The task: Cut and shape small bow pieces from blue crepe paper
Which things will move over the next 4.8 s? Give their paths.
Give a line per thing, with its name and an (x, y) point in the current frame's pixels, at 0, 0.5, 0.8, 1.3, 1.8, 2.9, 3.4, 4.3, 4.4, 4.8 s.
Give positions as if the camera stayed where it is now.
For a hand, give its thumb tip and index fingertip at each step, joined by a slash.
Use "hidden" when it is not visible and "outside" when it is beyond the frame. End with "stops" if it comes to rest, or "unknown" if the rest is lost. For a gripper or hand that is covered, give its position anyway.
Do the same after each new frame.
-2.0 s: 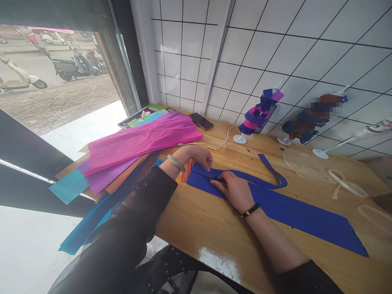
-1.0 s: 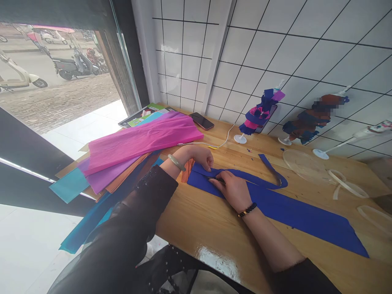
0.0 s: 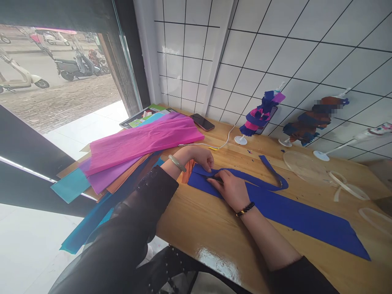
right hand: (209, 179)/(215, 178) (208, 180)/(214, 179) (208, 180)/(214, 179) (206, 179)/(213, 179) (204, 178)/(210, 177) (202, 179)/(208, 177) stops

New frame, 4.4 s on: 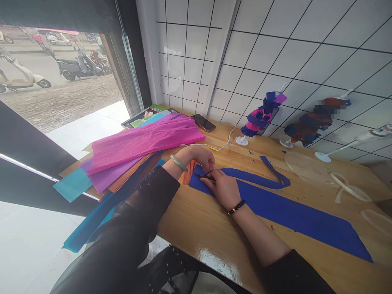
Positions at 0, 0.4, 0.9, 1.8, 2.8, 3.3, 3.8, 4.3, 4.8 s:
black and yellow thread snips: (209, 177) (209, 177) (208, 177) (206, 177) (260, 233) (274, 238) stops
narrow blue crepe paper strip: (260, 181) (260, 181) (259, 181) (258, 181) (264, 180) (273, 184) (332, 196) (291, 216) (279, 205)
left hand: (206, 171)/(212, 171) (206, 171)/(212, 172) (206, 171)/(211, 172) (206, 171)/(211, 172) (218, 169)/(216, 167) (253, 184)/(250, 183) (293, 208)/(291, 203) (241, 171)/(236, 165) (240, 170)/(237, 163)
right hand: (203, 178)/(208, 177) (202, 178)/(208, 177) (200, 178)/(206, 177) (199, 177)/(205, 177) (275, 232)/(266, 213) (274, 177)/(267, 176) (280, 222)/(262, 187) (336, 239)/(319, 238) (309, 218)/(298, 209)

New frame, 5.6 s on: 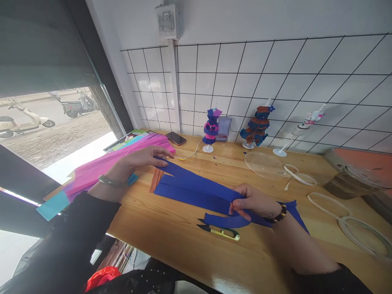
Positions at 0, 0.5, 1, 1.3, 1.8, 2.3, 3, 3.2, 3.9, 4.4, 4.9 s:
narrow blue crepe paper strip: (211, 188) (214, 176) (217, 169) (213, 175) (212, 169) (208, 173) (217, 168) (217, 170) (220, 171) stops
left hand: (167, 165)/(174, 158) (166, 160)/(167, 153) (174, 138)/(167, 133) (212, 176)/(213, 186) (216, 174)/(222, 176) (209, 169)/(216, 170) (224, 192)/(224, 192) (226, 195)/(223, 197) (224, 183)/(224, 186) stops
right hand: (232, 203)/(237, 212) (259, 191)/(268, 201) (244, 187)/(246, 195) (233, 190)/(234, 199) (232, 200)/(223, 197) (228, 205)/(217, 201) (227, 204)/(219, 201) (226, 206)/(221, 205) (228, 203)/(220, 200) (229, 197)/(227, 192) (226, 199)/(228, 189)

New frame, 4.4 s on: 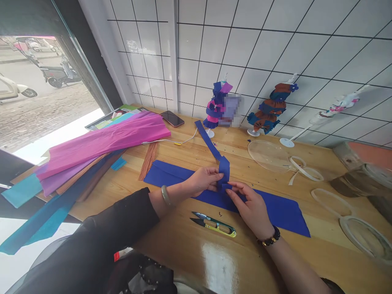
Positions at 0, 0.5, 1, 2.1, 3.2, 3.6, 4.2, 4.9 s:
left hand: (228, 175)/(225, 178) (227, 174)/(225, 177) (226, 173)/(228, 177) (232, 190)/(228, 190) (231, 182)/(228, 187) (230, 187)/(230, 187) (231, 181)/(231, 188) (232, 192)/(236, 183)
right hand: (229, 191)/(227, 185) (225, 193)/(227, 182) (223, 193)/(230, 174) (227, 191)/(235, 170) (232, 189)/(238, 173) stops

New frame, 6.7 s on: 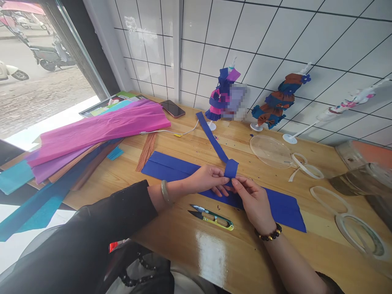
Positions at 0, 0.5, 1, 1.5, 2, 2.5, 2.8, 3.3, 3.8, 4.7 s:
left hand: (233, 181)/(230, 185) (235, 188)/(230, 187) (232, 181)/(231, 182) (231, 183)/(225, 185) (232, 182)/(230, 183) (231, 183)/(228, 184) (230, 183)/(227, 172) (230, 181)/(233, 178) stops

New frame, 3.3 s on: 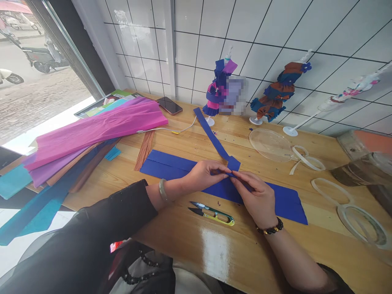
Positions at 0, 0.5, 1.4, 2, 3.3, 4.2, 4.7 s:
narrow blue crepe paper strip: (226, 157) (226, 157) (225, 158) (225, 157) (224, 156) (212, 159) (211, 158)
left hand: (229, 177)/(232, 174) (228, 177)/(230, 173) (227, 176)/(229, 175) (227, 178)/(230, 177) (229, 180)/(230, 177) (229, 177)/(222, 184) (230, 178)/(223, 183)
right hand: (234, 180)/(230, 174) (234, 180)/(229, 175) (233, 179)/(230, 176) (232, 180)/(229, 178) (239, 175)/(238, 175) (236, 175)/(234, 173) (235, 175)/(235, 170)

